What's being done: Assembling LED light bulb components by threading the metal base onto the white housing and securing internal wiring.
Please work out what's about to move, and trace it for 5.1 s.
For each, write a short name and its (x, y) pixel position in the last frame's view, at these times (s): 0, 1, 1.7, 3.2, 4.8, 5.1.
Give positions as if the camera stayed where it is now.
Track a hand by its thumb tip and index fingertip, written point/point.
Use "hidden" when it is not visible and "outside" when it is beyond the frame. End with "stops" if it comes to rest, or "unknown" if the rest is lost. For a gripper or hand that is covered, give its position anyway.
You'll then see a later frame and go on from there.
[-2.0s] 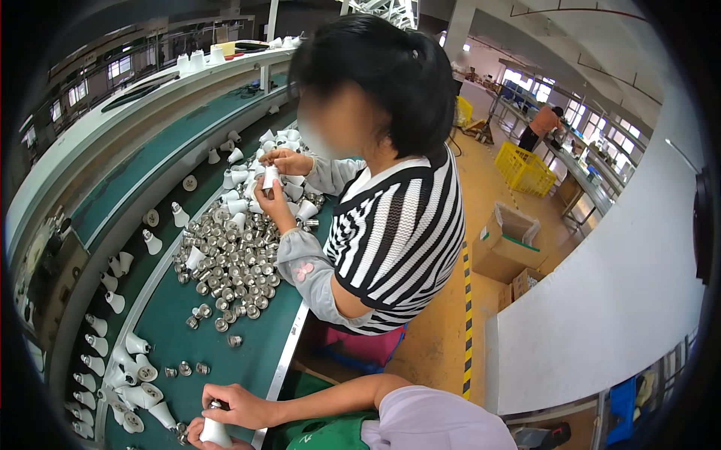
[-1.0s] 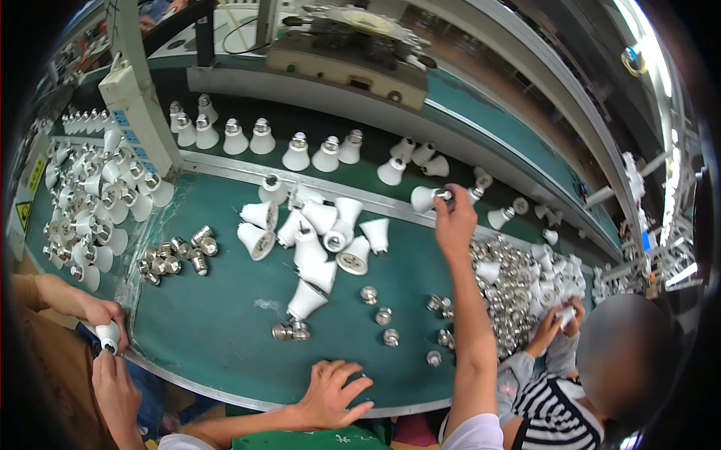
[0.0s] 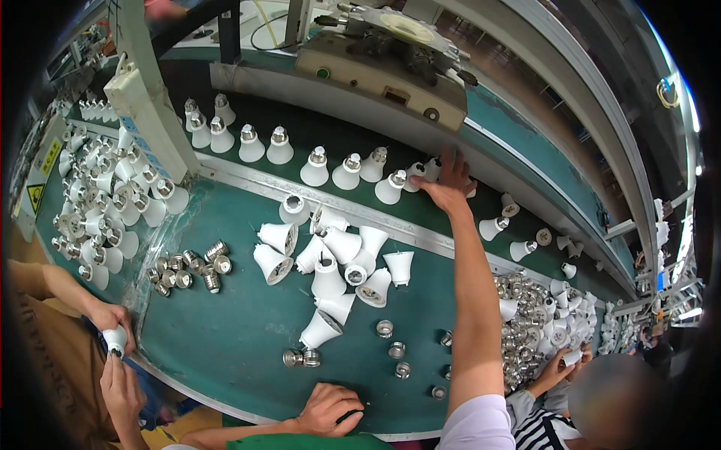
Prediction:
white bulb housing: hidden hidden hidden (464, 215) hidden (483, 234)
left hand: (360, 416)/(361, 408) (365, 398)/(363, 394) (366, 400)/(365, 391) (355, 397)/(354, 392) (344, 399)/(344, 397) (355, 395)/(354, 393)
right hand: (413, 184)/(448, 148) (382, 144)/(403, 124) (387, 140)/(396, 121) (383, 298)/(393, 262) (473, 198)/(481, 189) (489, 252)/(494, 231)

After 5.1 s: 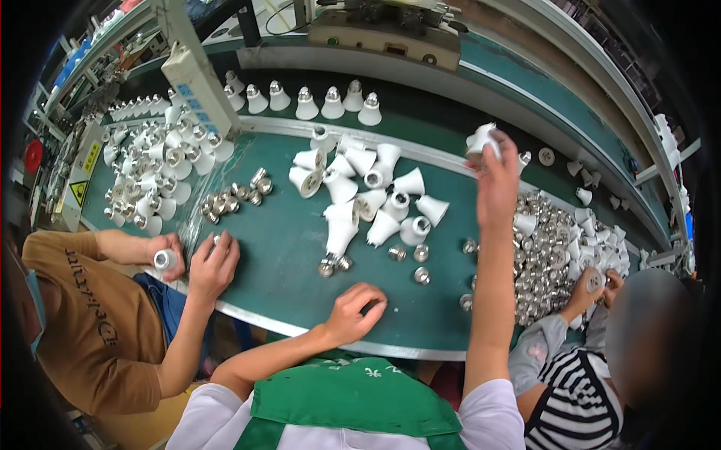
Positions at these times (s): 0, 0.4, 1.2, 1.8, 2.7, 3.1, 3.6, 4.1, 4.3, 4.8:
white bulb housing: (483, 143) (379, 297) (350, 316) (367, 313) (372, 326) (377, 321) (376, 326) (377, 323) (368, 324) (374, 351)
silver metal screw base: (421, 276) (421, 276) (421, 276) (419, 322) hidden hidden (416, 346) (422, 341) (429, 326) (404, 327)
left hand: (382, 305)/(381, 302) (353, 294)/(383, 282) (336, 307)/(356, 311) (344, 295)/(374, 303) (360, 292)/(379, 316) (369, 337)/(371, 303) (362, 344)/(373, 303) (365, 340)/(375, 304) (353, 333)/(359, 303) (386, 368)/(379, 344)
right hand: (485, 150)/(490, 135) (359, 322)/(396, 282) (438, 301)/(444, 294) (421, 327)/(418, 302) (385, 337)/(382, 337) (403, 325)/(402, 326) (396, 336)/(399, 335) (398, 338)/(399, 335) (420, 328)/(425, 306) (399, 328)/(408, 318)

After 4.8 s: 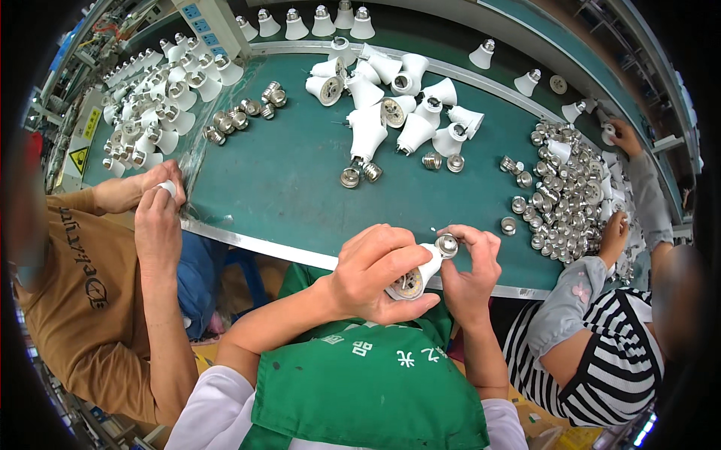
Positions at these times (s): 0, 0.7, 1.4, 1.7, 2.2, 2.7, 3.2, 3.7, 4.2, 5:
white bulb housing: (415, 271) (389, 239) (386, 281) (421, 138) (440, 82) (452, 42) stops
silver metal screw base: (447, 244) (426, 251) (425, 285) (462, 131) (462, 73) (459, 30) stops
white bulb housing: (449, 139) (449, 139) (449, 139) (449, 139) (449, 139) (449, 139) (468, 141) (410, 220) (402, 230) (409, 243)
silver metal screw base: hidden hidden hidden hidden (490, 116) (507, 150) (542, 171) hidden hidden hidden
left hand: (431, 293)/(426, 254) (374, 217)/(392, 218) (362, 272)/(390, 264) (362, 197)/(365, 168) (401, 245)/(413, 216) (441, 173)/(445, 137) (474, 151)/(465, 126) (425, 230)/(411, 179) (389, 239)/(400, 205) (402, 252)/(413, 213)
right hand: (439, 250)/(451, 233) (420, 270)/(427, 236) (411, 293)/(420, 262) (462, 162)/(464, 126) (449, 36)/(455, 18) (503, 174)/(513, 161) (506, 185)/(517, 168) (407, 237)/(421, 208) (451, 239)/(451, 224) (448, 244)/(439, 244)

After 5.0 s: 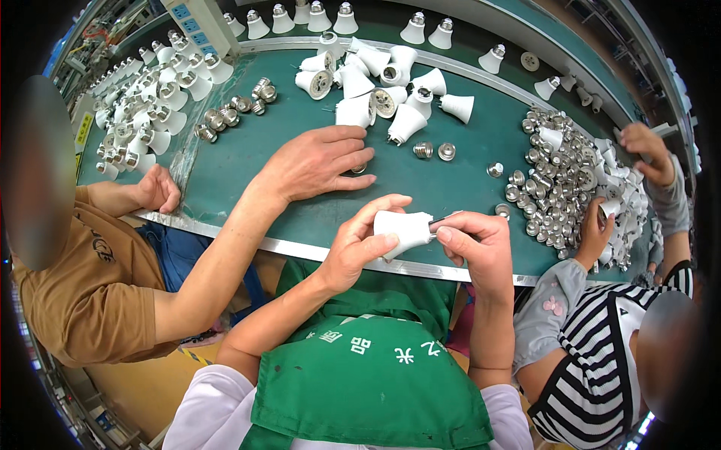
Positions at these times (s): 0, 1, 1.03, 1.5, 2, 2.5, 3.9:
white bulb housing: (402, 231) (417, 225) (415, 224) (415, 233) (417, 241) (414, 246) (409, 251)
silver metal screw base: hidden hidden hidden (462, 260) (471, 269) (470, 226) (461, 258)
left hand: (395, 240)/(405, 200) (405, 242)/(406, 200) (404, 241)/(406, 199) (398, 247)/(407, 203) (403, 270)/(414, 213) (409, 271)/(403, 224) (389, 241)/(401, 236)
right hand: (440, 230)/(432, 231) (451, 221)/(444, 219) (452, 222)/(444, 219) (445, 240)/(445, 238) (443, 254)/(446, 250) (453, 229)/(470, 203) (420, 285)/(435, 247)

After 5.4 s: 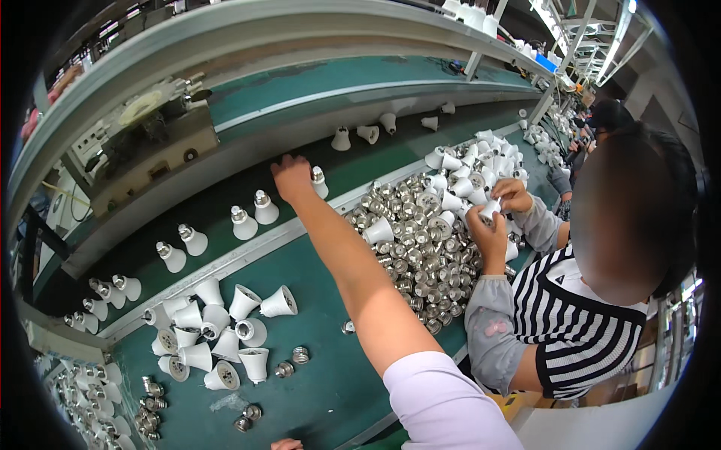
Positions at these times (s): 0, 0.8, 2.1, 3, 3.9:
white bulb housing: hidden (275, 395) (328, 444) outside outside
silver metal screw base: (348, 327) (348, 327) (368, 346) (376, 435) hidden
left hand: (298, 449)/(296, 442) (297, 429)/(306, 420) (301, 439)/(306, 420) outside/(301, 433) (308, 435)/(339, 439)
right hand: (283, 179)/(281, 170) (287, 403)/(272, 366) (372, 352)/(371, 339) (351, 439)/(352, 433) (345, 449)/(339, 445)

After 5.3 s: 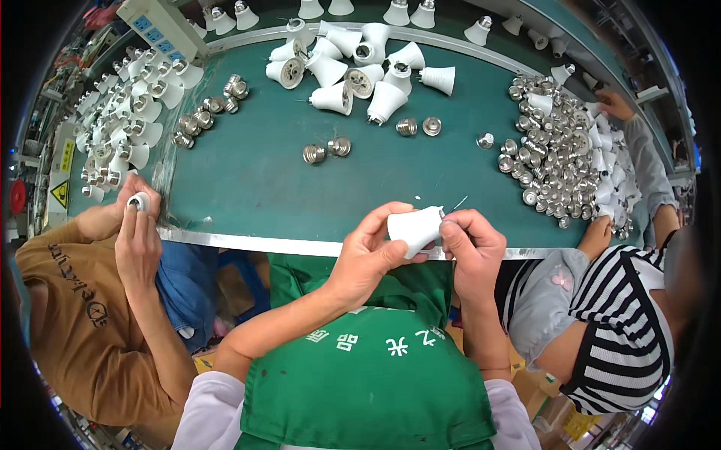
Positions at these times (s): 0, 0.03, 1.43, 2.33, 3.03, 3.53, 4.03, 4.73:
white bulb housing: (415, 229) (412, 229) (425, 233) (428, 243) (403, 226) (402, 235) (407, 265) (491, 37)
silver metal screw base: hidden hidden (479, 252) (458, 219) (440, 237) (437, 248) (442, 276) (501, 26)
left hand: (405, 242)/(410, 207) (402, 238)/(408, 207) (407, 237)/(416, 203) (433, 264)/(431, 220) (389, 190)/(398, 198) (389, 197)/(398, 206) (390, 233)/(408, 248) (422, 185)/(418, 162)
right hand: (444, 228)/(442, 225) (445, 226)/(442, 222) (450, 249)/(454, 246) (456, 226)/(468, 209) (432, 254)/(440, 221) (433, 266)/(437, 228) (431, 285)/(444, 250) (498, 27)/(505, 21)

